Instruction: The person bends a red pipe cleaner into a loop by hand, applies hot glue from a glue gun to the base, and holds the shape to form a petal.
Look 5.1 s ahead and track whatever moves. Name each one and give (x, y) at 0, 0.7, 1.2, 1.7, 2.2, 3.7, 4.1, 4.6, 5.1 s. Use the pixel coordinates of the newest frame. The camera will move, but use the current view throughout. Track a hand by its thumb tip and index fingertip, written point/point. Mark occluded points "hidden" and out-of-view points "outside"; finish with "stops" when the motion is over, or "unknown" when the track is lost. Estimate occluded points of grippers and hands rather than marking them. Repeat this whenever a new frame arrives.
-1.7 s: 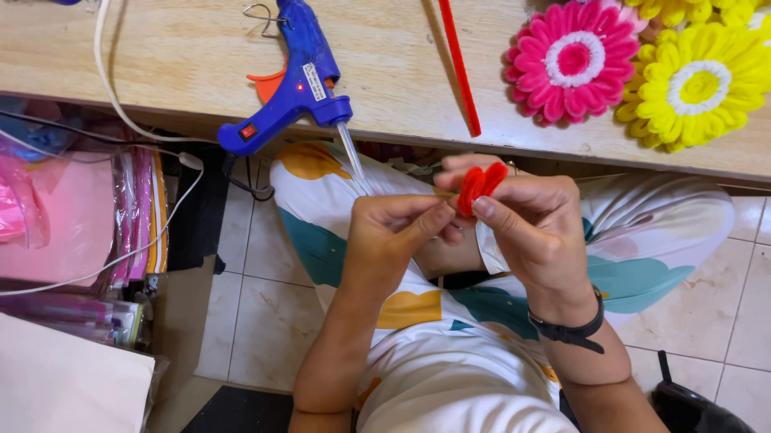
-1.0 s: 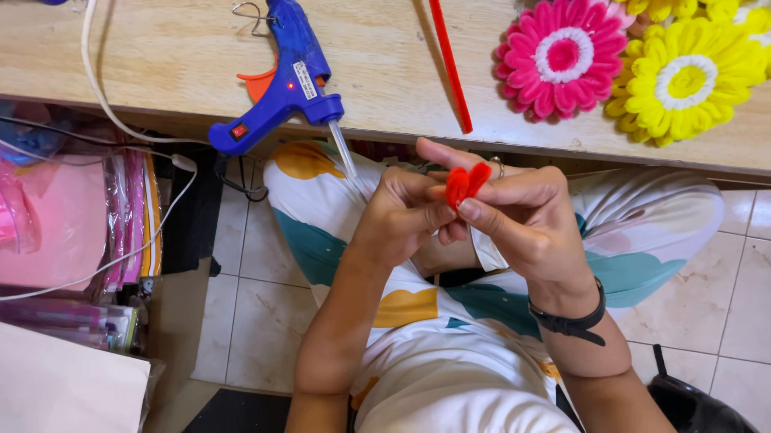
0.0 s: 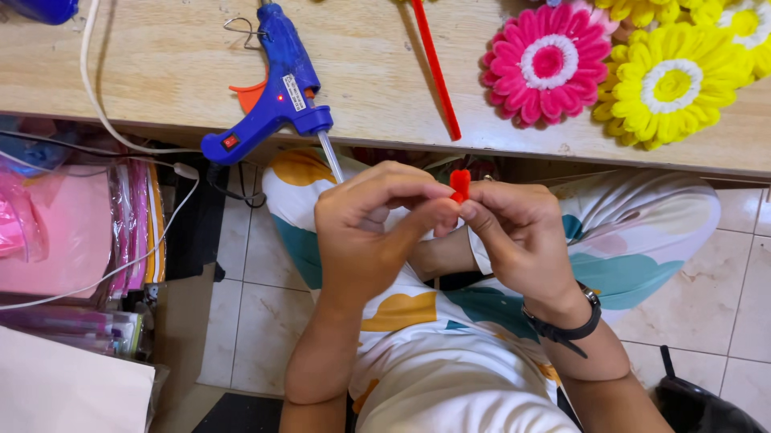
red looped pipe cleaner bud: (460, 185) (440, 207) (436, 197) (437, 198) (430, 182) (466, 202) (460, 205) (463, 192) (460, 172)
left hand: (449, 201)/(446, 192) (435, 214)/(448, 193) (420, 213)/(422, 178) (429, 212)/(439, 176) (434, 190)/(442, 193) (444, 197)/(450, 198) (438, 196)/(444, 189) (450, 217)/(456, 191) (462, 183)/(467, 195)
right hand: (457, 203)/(452, 227) (456, 230)/(441, 228) (452, 216)/(440, 217) (450, 214)/(441, 211) (446, 218)/(422, 233) (467, 222)/(462, 253) (459, 223)/(455, 248) (466, 211)/(452, 228) (468, 195)/(464, 225)

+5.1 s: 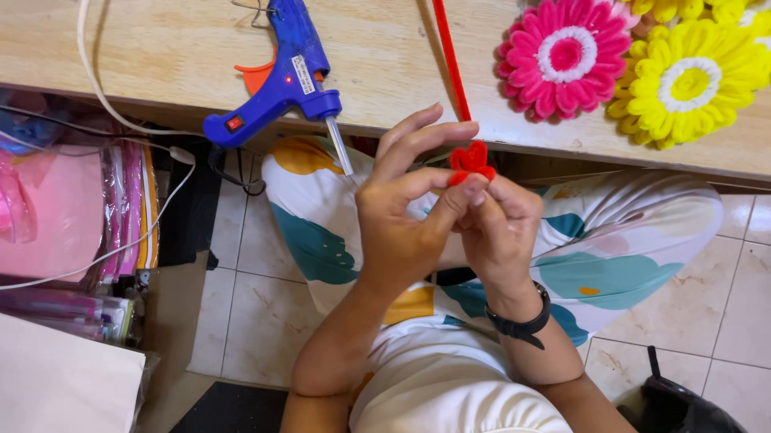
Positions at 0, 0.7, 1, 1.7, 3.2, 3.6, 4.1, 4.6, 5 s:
red looped pipe cleaner bud: (471, 164) (486, 153) (481, 160) (463, 173) (462, 174) (465, 185) (448, 184) (455, 182) (462, 178)
left hand: (475, 174)/(479, 187) (467, 179)/(462, 151) (461, 186)/(475, 178) (457, 205)/(458, 178) (439, 187)/(439, 168) (447, 176)/(454, 182) (461, 180)/(458, 175) (466, 179)/(461, 178) (449, 173)/(449, 170)
right hand: (476, 188)/(471, 219) (486, 176)/(482, 211) (481, 187)/(468, 219) (468, 201)/(452, 229) (454, 197)/(456, 191) (437, 204)/(446, 210) (440, 193)/(445, 208) (448, 200)/(456, 197) (442, 198)/(447, 200)

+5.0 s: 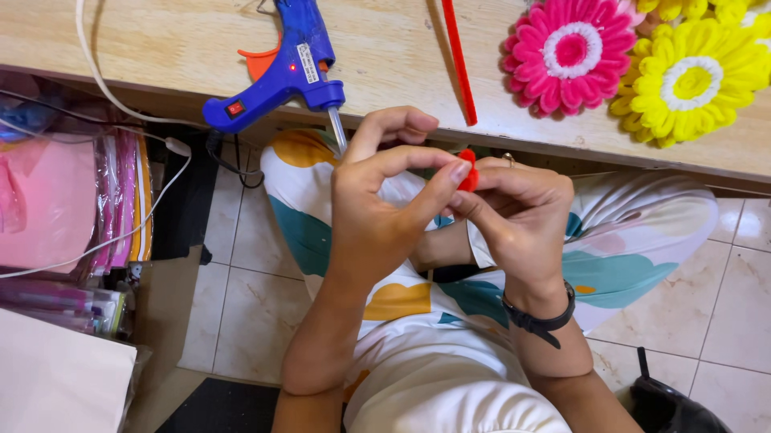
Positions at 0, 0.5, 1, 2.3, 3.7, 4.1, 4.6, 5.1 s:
red looped pipe cleaner bud: (467, 172) (467, 178) (459, 180) (472, 169) (473, 159) (477, 155) (488, 154) (472, 161)
left hand: (455, 166)/(455, 163) (452, 171)/(459, 165) (429, 175)/(445, 166) (448, 186)/(454, 190) (454, 179)/(458, 183) (458, 177)/(461, 184) (449, 178)/(452, 183) (463, 164)/(456, 152)
right hand: (446, 192)/(451, 194) (445, 200)/(452, 198) (442, 203)/(448, 200) (469, 172)/(479, 167) (482, 159)/(480, 146) (489, 155)/(475, 156) (466, 177)/(456, 162) (453, 199)/(444, 174)

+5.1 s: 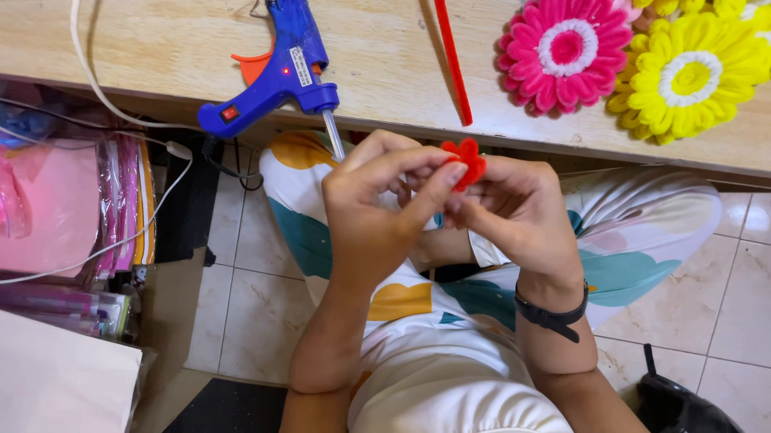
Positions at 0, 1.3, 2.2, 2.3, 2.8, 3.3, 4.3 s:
red looped pipe cleaner bud: (465, 164) (456, 167) (458, 152) (458, 147) (462, 100) (469, 76) (478, 76)
left hand: (456, 167)/(448, 155) (437, 151)/(443, 151) (441, 150)/(444, 161) (442, 140)/(446, 141) (470, 102)/(469, 111) (496, 84)/(484, 90) (483, 66)/(476, 60)
right hand: (448, 201)/(439, 176) (446, 191)/(436, 205) (451, 183)/(442, 204) (452, 177)/(440, 197) (462, 132)/(446, 164) (469, 108)/(460, 152) (471, 109)/(454, 137)

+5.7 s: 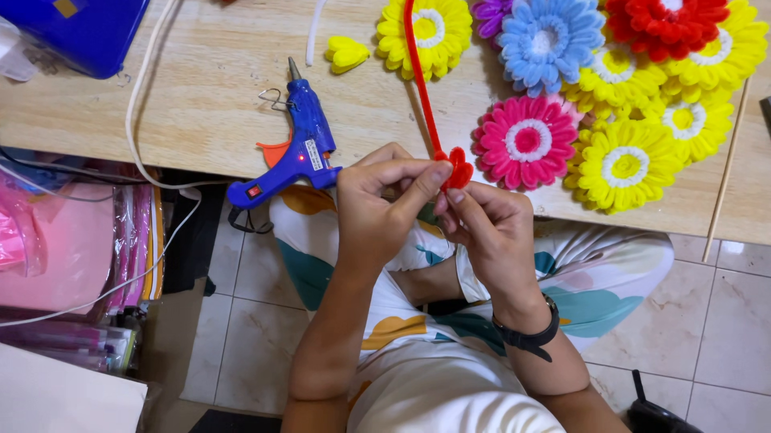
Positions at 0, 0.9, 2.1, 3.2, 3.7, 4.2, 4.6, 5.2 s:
red looped pipe cleaner bud: (454, 170) (453, 155) (469, 149) (398, 111) (368, 102) stops
long red pipe cleaner: (414, 60) (414, 60) (414, 60) (418, 44) (422, 44) (401, 190) (484, 211) (456, 292)
left hand: (452, 170)/(451, 166) (474, 160)/(460, 175) (469, 145)/(473, 154) (397, 118)/(392, 111) (444, 102)/(445, 87) (368, 87)/(397, 67) (469, 209)/(475, 223) (464, 198)/(484, 214)
right hand: (453, 188)/(438, 209) (456, 180)/(441, 210) (463, 170)/(441, 194) (446, 173)/(455, 166) (460, 179)/(465, 182) (546, 177)/(561, 164) (515, 166)/(539, 127) (472, 184)/(475, 181)

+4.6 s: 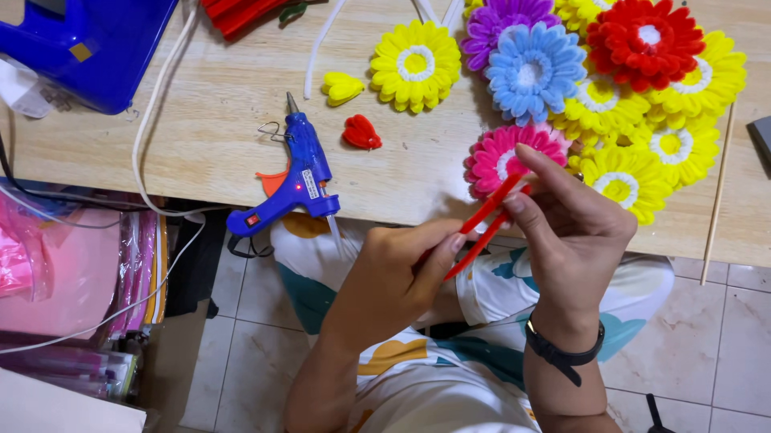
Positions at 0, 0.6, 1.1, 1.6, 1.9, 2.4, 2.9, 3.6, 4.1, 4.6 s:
long red pipe cleaner: (472, 241) (446, 321) (461, 213) (450, 214) (448, 211) (455, 227) (475, 231) (467, 256) (468, 253) (467, 248)
left hand: (458, 238)/(466, 251) (456, 225)/(477, 241) (456, 225)/(466, 257) (453, 225)/(443, 263) (452, 223)/(449, 257) (459, 238)/(467, 275) (464, 244)/(477, 286) (448, 281)/(457, 315) (450, 291)/(457, 322) (447, 293)/(454, 325)
right hand: (505, 193)/(527, 156) (462, 212)/(466, 209) (466, 203)/(471, 188) (460, 212)/(461, 198) (459, 207)/(458, 198) (467, 223)/(458, 207) (499, 187)/(485, 194) (508, 154)/(506, 143) (513, 148)/(510, 139) (508, 150)/(508, 135)

